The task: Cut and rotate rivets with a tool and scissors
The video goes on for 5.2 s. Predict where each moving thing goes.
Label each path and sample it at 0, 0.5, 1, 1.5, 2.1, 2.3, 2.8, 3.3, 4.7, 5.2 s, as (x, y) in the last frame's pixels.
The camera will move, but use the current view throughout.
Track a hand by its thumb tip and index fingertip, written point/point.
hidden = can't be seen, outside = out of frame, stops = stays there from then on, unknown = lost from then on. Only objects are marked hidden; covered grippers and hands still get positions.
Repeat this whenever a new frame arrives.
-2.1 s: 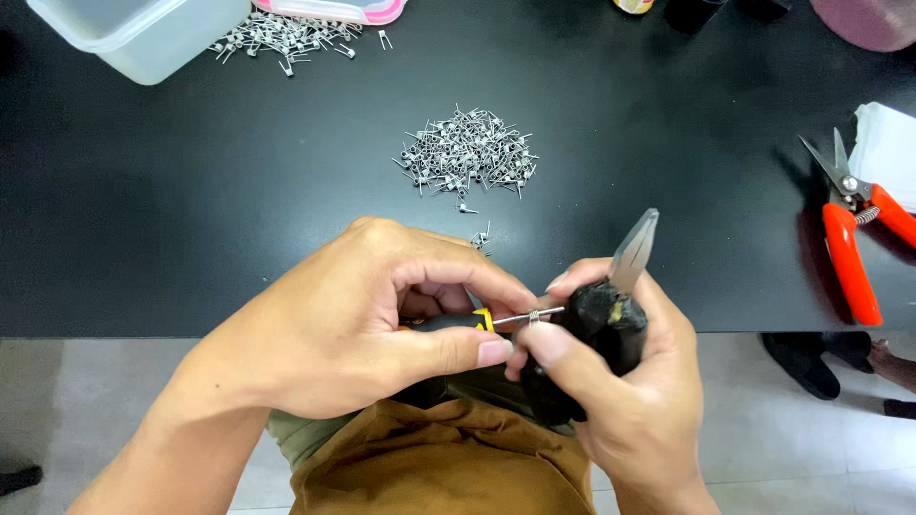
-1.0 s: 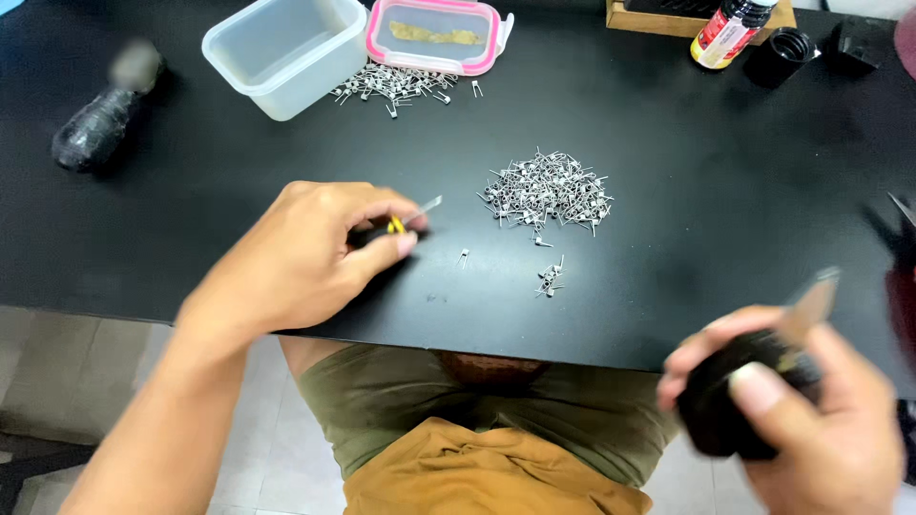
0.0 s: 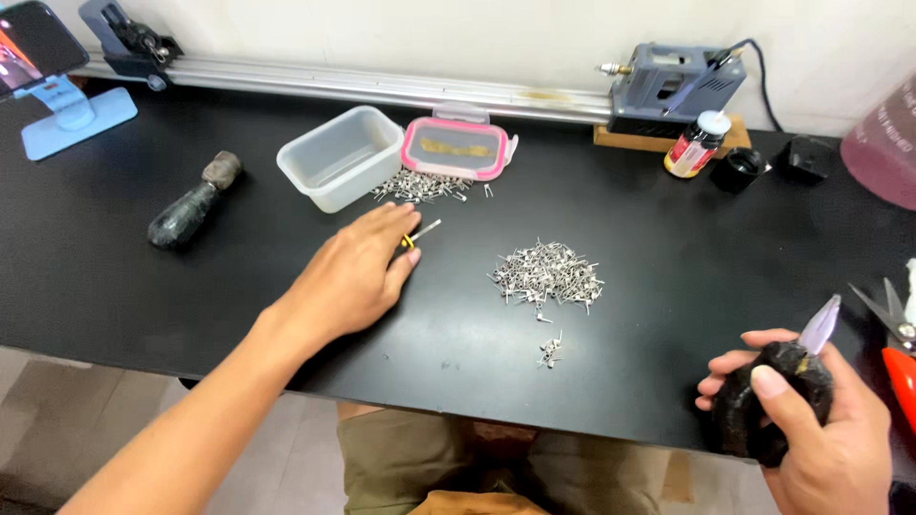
black and yellow screwdriver: (406, 242) (425, 231) (464, 226) (509, 220) (509, 293) (510, 284) (515, 324) (504, 300) (562, 419) (544, 366)
pliers with black taped handles: (784, 378) (782, 371) (781, 365) (779, 362) (783, 365) (785, 366) (731, 333) (757, 345) (757, 345) (729, 346)
small wire coil with two legs: hidden hidden hidden hidden hidden hidden hidden hidden (609, 410) (582, 346)
left hand: (414, 255)/(416, 215) (432, 243)/(436, 211) (470, 239)/(471, 200) (519, 231)/(519, 195) (516, 306)/(519, 253) (520, 300)/(517, 245) (520, 337)/(526, 300) (512, 316)/(523, 264) (581, 445)/(624, 418) (561, 379)/(596, 352)
right hand: (762, 369)/(749, 346) (752, 362)/(740, 344) (747, 357)/(735, 338) (744, 359)/(734, 336) (752, 361)/(738, 339) (750, 363)/(740, 341) (701, 351)/(718, 298) (581, 358)/(553, 337) (607, 416)/(617, 403) (716, 373)/(717, 314)

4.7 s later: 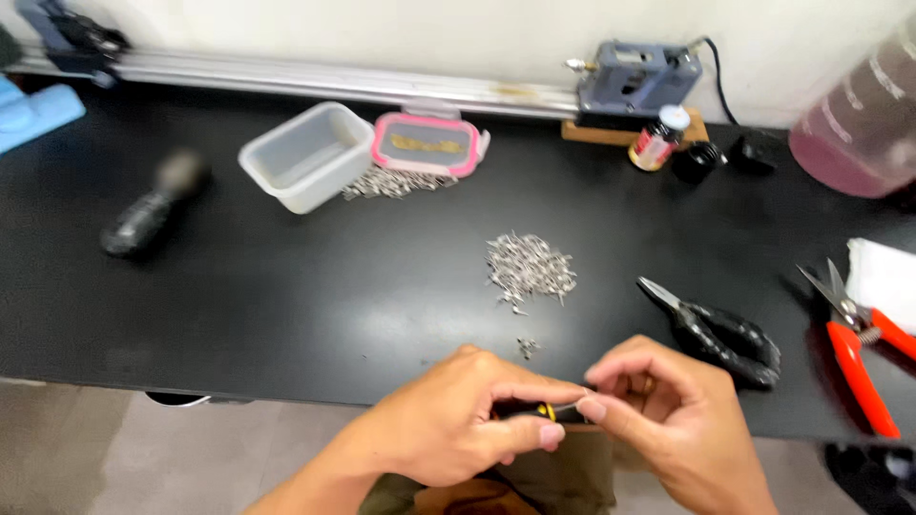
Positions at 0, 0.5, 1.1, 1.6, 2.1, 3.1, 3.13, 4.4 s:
black and yellow screwdriver: (541, 411) (522, 361) (524, 340) (518, 343) (518, 352) (519, 364) (518, 363) (506, 393)
pliers with black taped handles: (711, 330) (691, 331) (614, 375) (608, 378) (632, 398) (632, 406) stops
small wire coil with two legs: (584, 399) (557, 340) (551, 308) (547, 313) (550, 329) (551, 347) (549, 346) (537, 362)
left hand: (559, 435)/(599, 406) (538, 373)/(571, 345) (541, 356)/(562, 300) (535, 357)/(557, 305) (532, 369)/(548, 320) (535, 382)/(553, 352) (534, 382)/(552, 346) (529, 364)/(535, 380)
right hand: (582, 404)/(591, 391) (681, 357)/(680, 301) (614, 376)/(608, 325) (596, 382)/(601, 332) (628, 402)/(618, 351) (622, 412)/(606, 359) (621, 414)/(605, 359) (635, 423)/(607, 364)

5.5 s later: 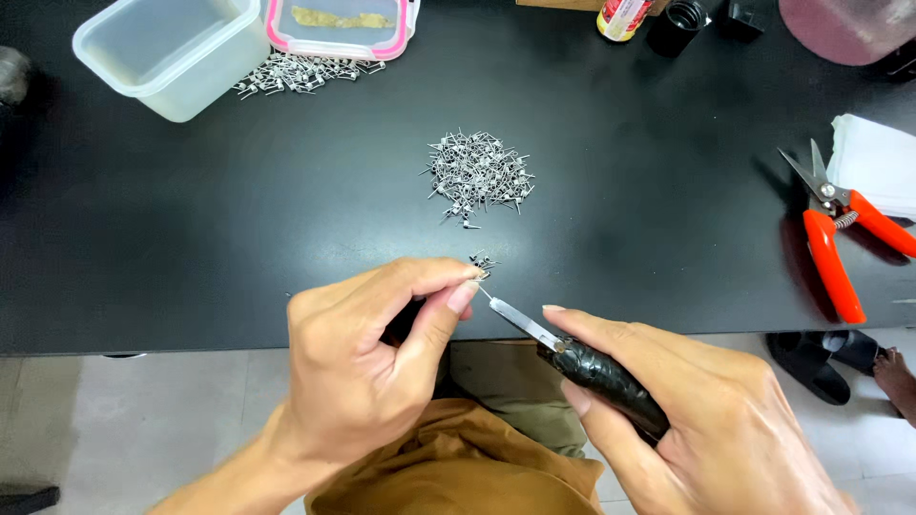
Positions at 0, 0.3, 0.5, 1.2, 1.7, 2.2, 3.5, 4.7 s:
pliers with black taped handles: (587, 366) (643, 365) (647, 384) (613, 403) (613, 403) (623, 401) (610, 404) (617, 387)
small wire coil with two legs: (478, 280) (460, 310) (464, 353) (476, 405) (477, 402) (468, 403) (470, 404) (480, 402)
left hand: (460, 284)/(473, 286) (454, 319)/(454, 310) (463, 359)/(457, 347) (477, 386)/(466, 383) (470, 377)/(464, 382) (466, 382)/(460, 377) (458, 371)/(448, 384) (483, 394)/(471, 387)
right hand: (581, 389)/(556, 318) (617, 384)/(608, 294) (611, 347)/(590, 316) (606, 386)/(538, 348) (616, 391)/(534, 349) (630, 396)/(551, 350) (612, 400)/(536, 345) (604, 354)/(540, 343)

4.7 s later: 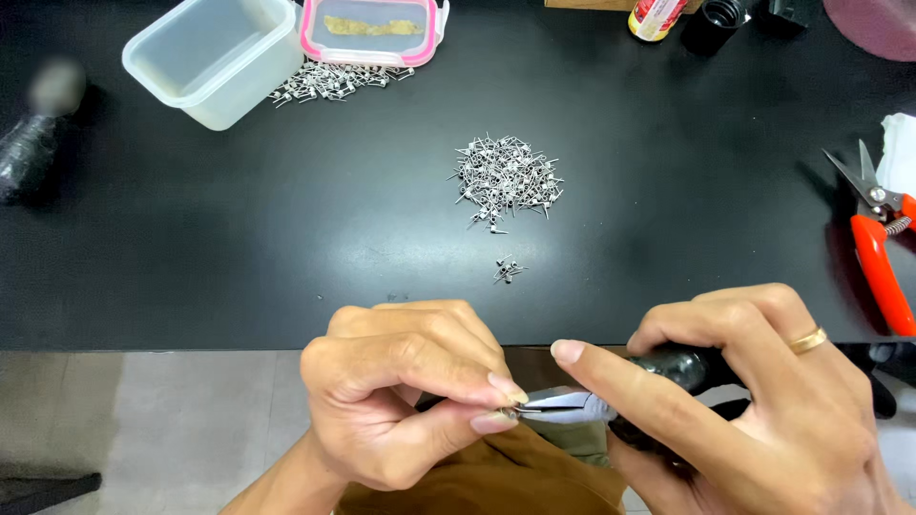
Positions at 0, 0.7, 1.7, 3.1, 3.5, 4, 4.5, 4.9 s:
black and yellow screwdriver: hidden hidden (481, 363) (481, 297) (479, 299) (472, 309) (474, 311) (486, 309)
pliers with black taped handles: (651, 399) (641, 404) (663, 385) (531, 394) (529, 393) (546, 403) (543, 401) (599, 378)
small wire coil with two legs: (510, 411) (512, 419) (551, 366) (530, 290) (527, 291) (519, 306) (520, 308) (536, 305)
left hand: (514, 403)/(502, 396) (514, 409)/(499, 408) (547, 374)/(555, 365) (508, 322)/(532, 291) (507, 320)/(525, 296) (502, 333)/(523, 308) (499, 330)/(519, 306) (514, 336)/(537, 301)
right hand: (636, 365)/(571, 352) (660, 374)/(562, 360) (549, 375)/(582, 343) (524, 391)/(479, 366) (522, 391)/(482, 375) (538, 400)/(492, 382) (537, 402)/(493, 391) (598, 374)/(556, 347)

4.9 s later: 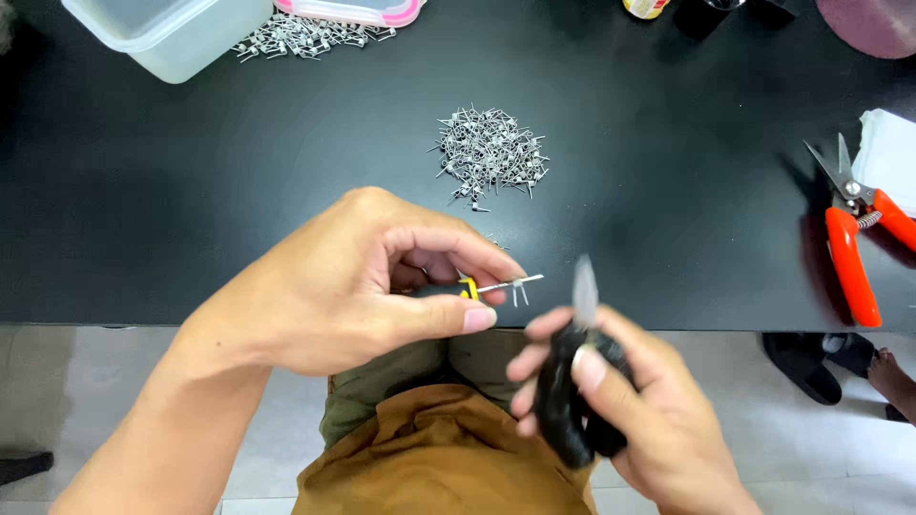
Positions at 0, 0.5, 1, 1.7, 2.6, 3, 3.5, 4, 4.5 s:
black and yellow screwdriver: (465, 289) (481, 307) (345, 225) (331, 137) (402, 203) (402, 204) (493, 338) (495, 344) (466, 242)
pliers with black taped handles: (580, 363) (605, 315) (636, 336) (768, 264) (683, 215) (683, 215) (683, 215) (683, 215) (653, 243)
small wire coil with two legs: (518, 286) (537, 304) (399, 223) (366, 121) hidden hidden hidden hidden hidden
small wire coil with two legs: hidden hidden hidden hidden (492, 247) (508, 253) (565, 299) (549, 333) (509, 209)
left hand: (495, 318)/(519, 282) (513, 334)/(547, 321) (366, 242)/(398, 227) (346, 165)/(342, 118) (417, 217)/(438, 198) (418, 216)/(437, 197) (515, 362)/(541, 345) (515, 370)/(555, 336) (482, 254)/(518, 204)
right hand: (579, 359)/(535, 331) (531, 315)/(559, 295) (590, 332)/(601, 305) (804, 248)/(767, 213) (499, 269)/(491, 245) (526, 250)/(528, 258) (561, 319)/(572, 321) (558, 350)/(575, 302) (629, 263)/(634, 190)

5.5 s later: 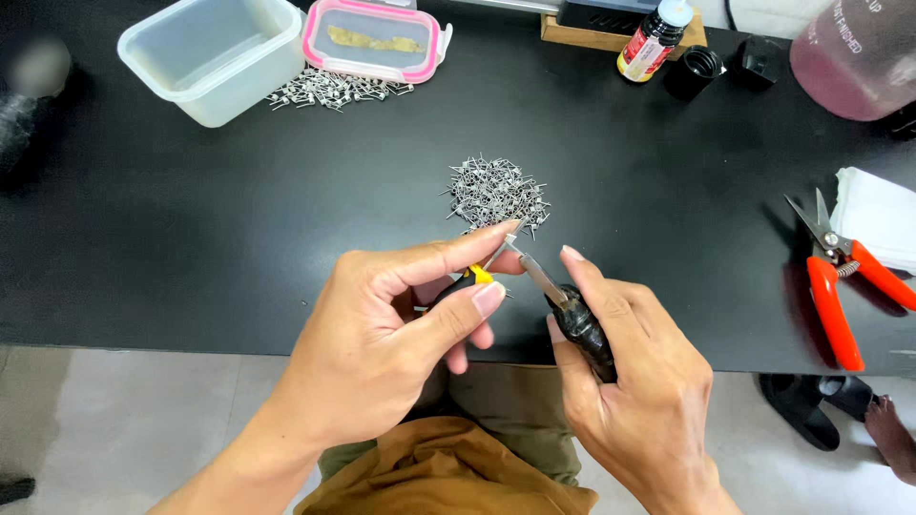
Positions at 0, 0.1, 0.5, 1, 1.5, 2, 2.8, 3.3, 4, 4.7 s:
black and yellow screwdriver: (477, 276) (472, 278) (470, 286) (475, 294) (476, 299) (478, 301) (455, 331) (403, 306) (415, 320) hidden
pliers with black taped handles: (577, 318) (578, 322) (598, 334) (600, 331) (602, 339) (606, 343) (607, 337) (607, 348) (620, 383) (629, 404)
small wire coil with two legs: (510, 240) (508, 246) (505, 254) (511, 270) (514, 280) (515, 282) (499, 294) (499, 293) (490, 303) (495, 403)
left hand: (492, 294)/(520, 229) (485, 293)/(511, 226) (485, 307)/(503, 238) (495, 315)/(513, 270) (492, 320)/(519, 277) (490, 315)/(524, 293) (488, 290)/(497, 314) (488, 295)/(497, 309) (474, 303)/(485, 300) (498, 393)/(491, 382)
right hand: (567, 313)/(570, 256) (565, 319)/(570, 265) (592, 332)/(583, 283) (584, 333)/(570, 284) (588, 339)/(573, 292) (607, 340)/(579, 293) (611, 342)/(577, 290) (601, 355)/(578, 300) (623, 426)/(577, 302) (621, 389)/(559, 354)

